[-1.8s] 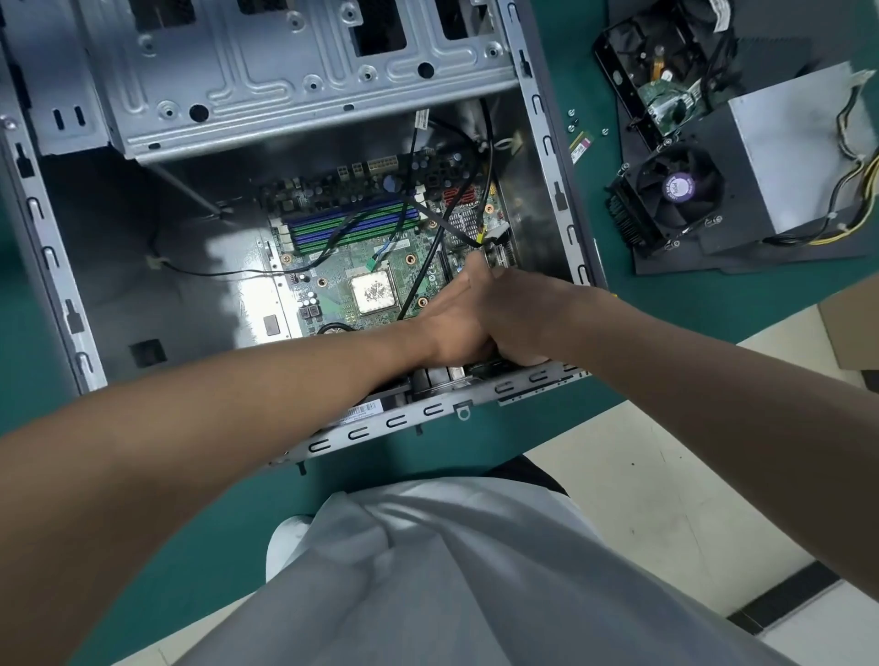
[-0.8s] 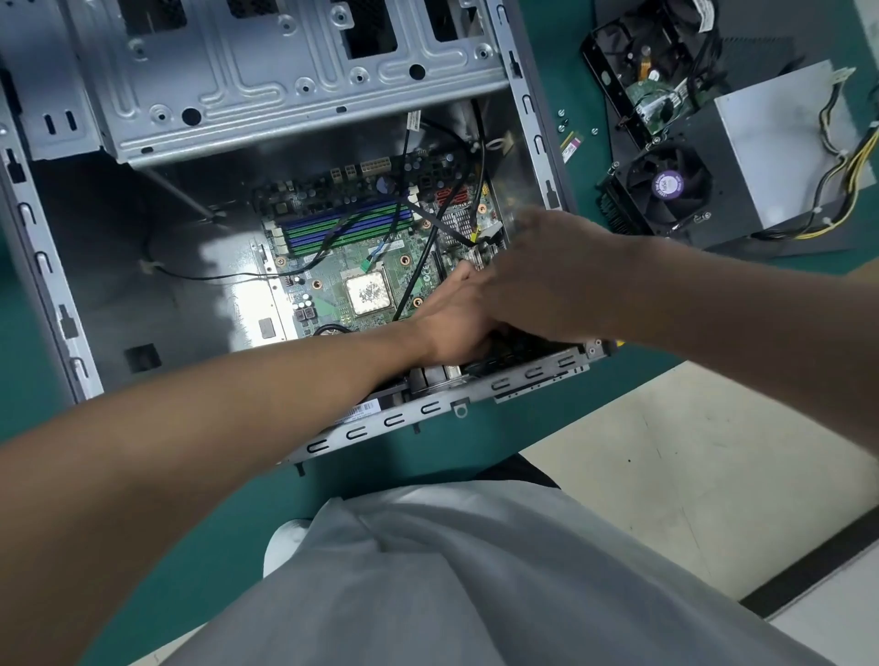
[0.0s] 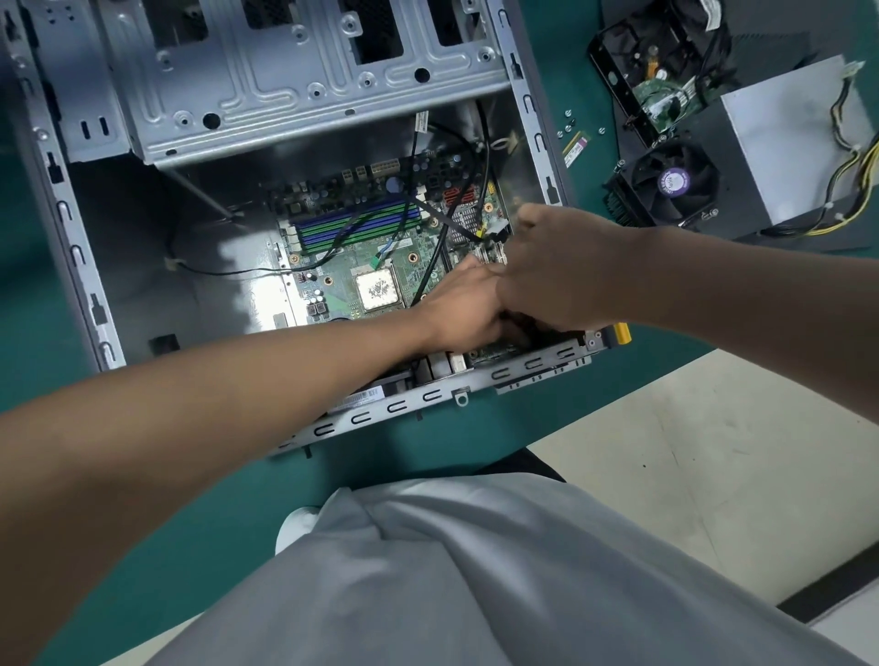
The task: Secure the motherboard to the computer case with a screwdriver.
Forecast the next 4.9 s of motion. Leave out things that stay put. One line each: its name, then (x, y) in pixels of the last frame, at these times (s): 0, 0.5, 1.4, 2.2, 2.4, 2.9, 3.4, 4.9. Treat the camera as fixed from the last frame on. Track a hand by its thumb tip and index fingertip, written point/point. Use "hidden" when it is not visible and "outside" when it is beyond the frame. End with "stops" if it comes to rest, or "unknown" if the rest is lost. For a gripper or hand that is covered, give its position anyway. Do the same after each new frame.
left hand: (502, 318)/(507, 318) (530, 332)/(528, 315) (505, 319)/(507, 318) (493, 312)/(508, 309) (494, 310)/(511, 309) (497, 312)/(506, 313) (495, 318)/(506, 320) (479, 312)/(497, 306)
right hand: (525, 296)/(541, 292) (520, 291)/(533, 293) (522, 297)/(532, 295) (517, 291)/(528, 296) (517, 297)/(526, 299) (512, 294)/(518, 303) (513, 297)/(516, 299) (525, 312)/(531, 308)

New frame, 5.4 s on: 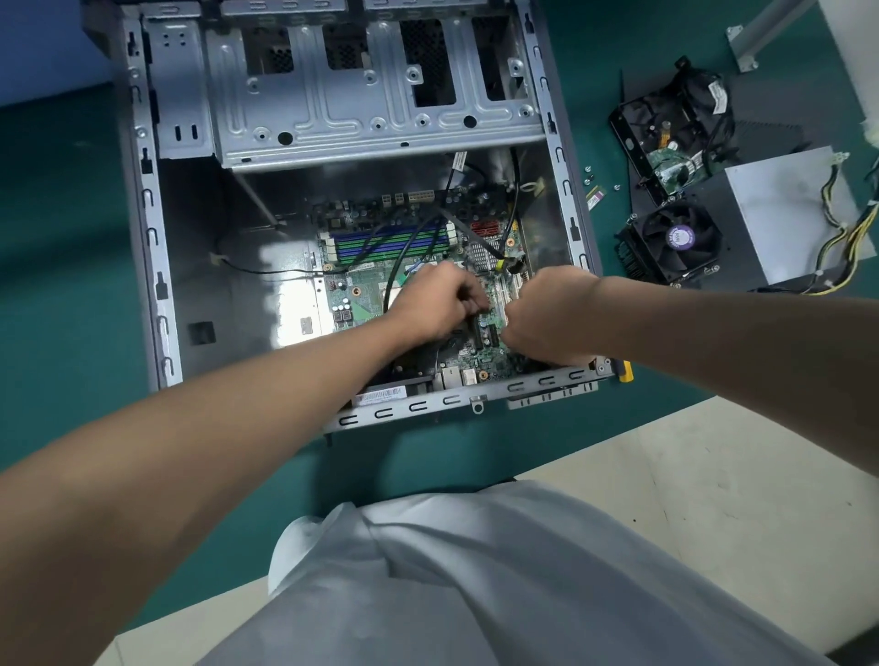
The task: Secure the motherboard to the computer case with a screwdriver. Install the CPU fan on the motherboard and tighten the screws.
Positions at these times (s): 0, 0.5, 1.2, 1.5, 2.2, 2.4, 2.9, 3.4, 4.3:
black CPU fan with purple label: (679, 239) (679, 239) (679, 239) (679, 239) (679, 239) (660, 228) (738, 151) (522, 215) (411, 279)
slim silver screwdriver: hidden hidden hidden (691, 111) (608, 287) stops
black internal case cable: (401, 258) (400, 262) (407, 251) (422, 262) (438, 249) (438, 249) (441, 243) (393, 217) (383, 206)
left hand: (471, 304)/(485, 302) (472, 306)/(484, 304) (471, 307)/(480, 304) (467, 310)/(484, 282) (492, 318)/(483, 276) (495, 305)/(491, 276) (439, 278)/(435, 307) (401, 259)/(392, 262) (331, 199)/(332, 201)
right hand: (546, 338)/(528, 329) (558, 339)/(534, 337) (540, 292)/(550, 299) (689, 144)/(701, 196) (625, 250)/(655, 233) (630, 256)/(695, 213) (667, 178)/(788, 91) (489, 304)/(498, 139) (409, 330)/(382, 214)

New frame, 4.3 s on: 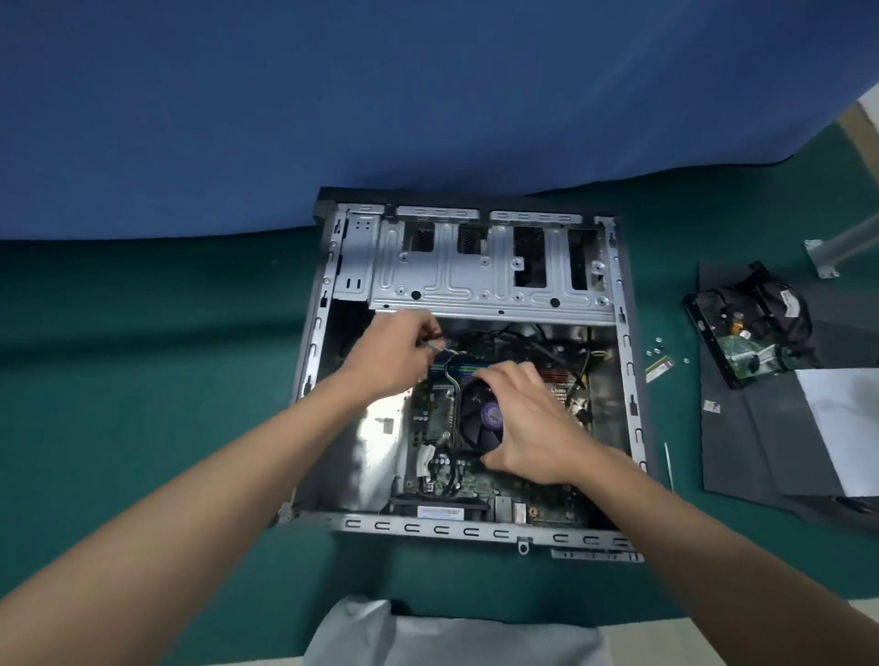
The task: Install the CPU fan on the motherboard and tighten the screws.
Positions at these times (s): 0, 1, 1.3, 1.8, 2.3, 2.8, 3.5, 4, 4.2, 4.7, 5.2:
black CPU fan with purple label: (486, 415) (462, 421) (464, 421) (464, 420) (456, 430) (445, 427) (458, 425) (446, 425) (453, 426) stops
black internal case cable: (474, 346) (458, 361) (425, 390) (425, 390) (425, 390) (425, 390) (448, 380) (431, 339) (440, 345) (400, 341) (392, 349)
left hand: (438, 341)/(438, 343) (402, 414)/(400, 387) (439, 467)/(426, 452) (383, 478)/(427, 470) (375, 479)/(425, 471) (393, 465)/(425, 461) (397, 436)/(403, 409) (386, 345)/(386, 333) (391, 356)/(396, 305) (354, 339)/(357, 342) (348, 343)/(340, 280)
right hand: (476, 457)/(473, 358) (460, 458)/(448, 368) (457, 461)/(449, 368) (458, 460)/(453, 369) (416, 424)/(443, 368) (425, 407)/(457, 397) (460, 392)/(463, 367) (436, 394)/(441, 375) (406, 388)/(410, 373) (427, 361)/(427, 364) (418, 394)/(421, 393)

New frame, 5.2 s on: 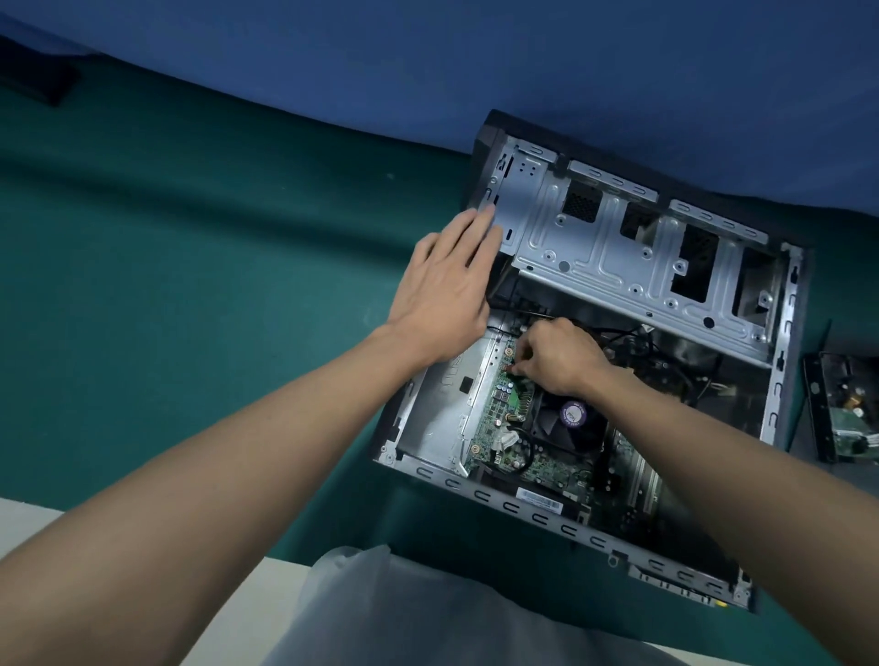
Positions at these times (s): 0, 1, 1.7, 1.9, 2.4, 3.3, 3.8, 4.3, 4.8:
right hand: (512, 365)/(516, 365) (551, 330)/(545, 332) (512, 360)/(518, 361) (523, 363)/(518, 356) (519, 363)/(511, 354) (518, 362)/(515, 361) (519, 365)/(514, 364) (518, 361)/(511, 352) (518, 359)/(514, 354)

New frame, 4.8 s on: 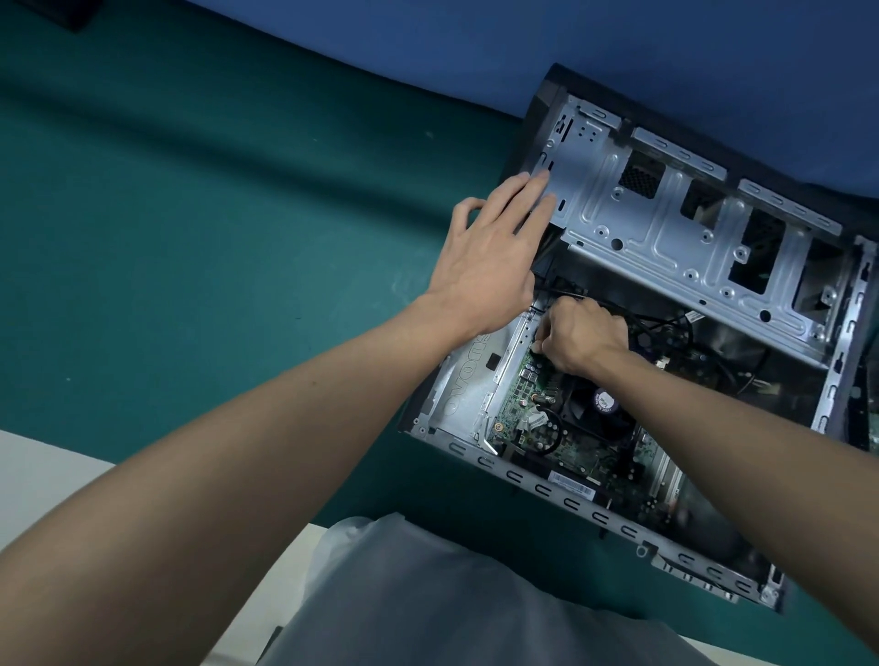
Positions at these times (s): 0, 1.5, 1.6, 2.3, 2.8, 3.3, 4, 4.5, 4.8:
black CPU fan with purple label: (603, 402) (617, 402) (614, 399) (626, 408) stops
yellow-handled screwdriver: (739, 588) (739, 588) (739, 588) outside (785, 419) (761, 411) (756, 408) hidden hidden
left hand: (516, 266)/(545, 193) (654, 464)/(615, 369) (647, 461)/(616, 365) (677, 472)/(615, 370) (660, 437)/(611, 383) (653, 432)/(613, 380) stops
right hand: (550, 339)/(546, 334) (845, 481)/(832, 472) (786, 524)/(789, 532) outside (752, 401)/(760, 392) (733, 399)/(738, 395) (727, 398)/(730, 388) (725, 386)/(752, 394) (710, 384)/(723, 380)

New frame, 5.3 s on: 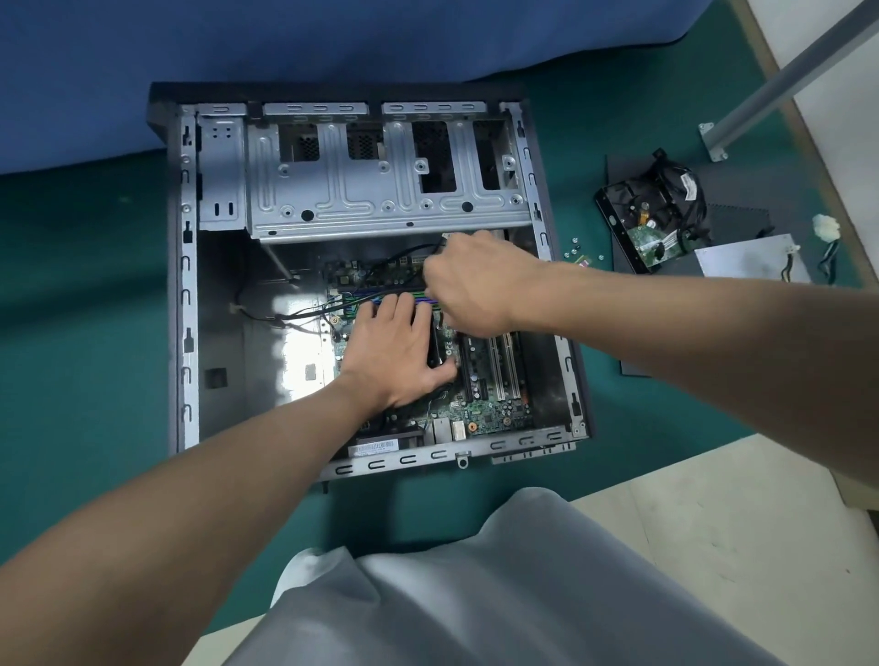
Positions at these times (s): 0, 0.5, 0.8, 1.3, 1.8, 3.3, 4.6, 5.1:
left hand: (456, 353)/(411, 321) (455, 355)/(416, 314) (456, 354)/(412, 320) (456, 356)/(416, 315) (453, 372)/(411, 319) stops
right hand: (446, 286)/(458, 289) (429, 298)/(435, 301) (445, 290)/(452, 308) (440, 292)/(448, 298) (449, 296)/(454, 292) (449, 299)/(455, 305) (457, 290)/(466, 295) (435, 297)/(437, 299)

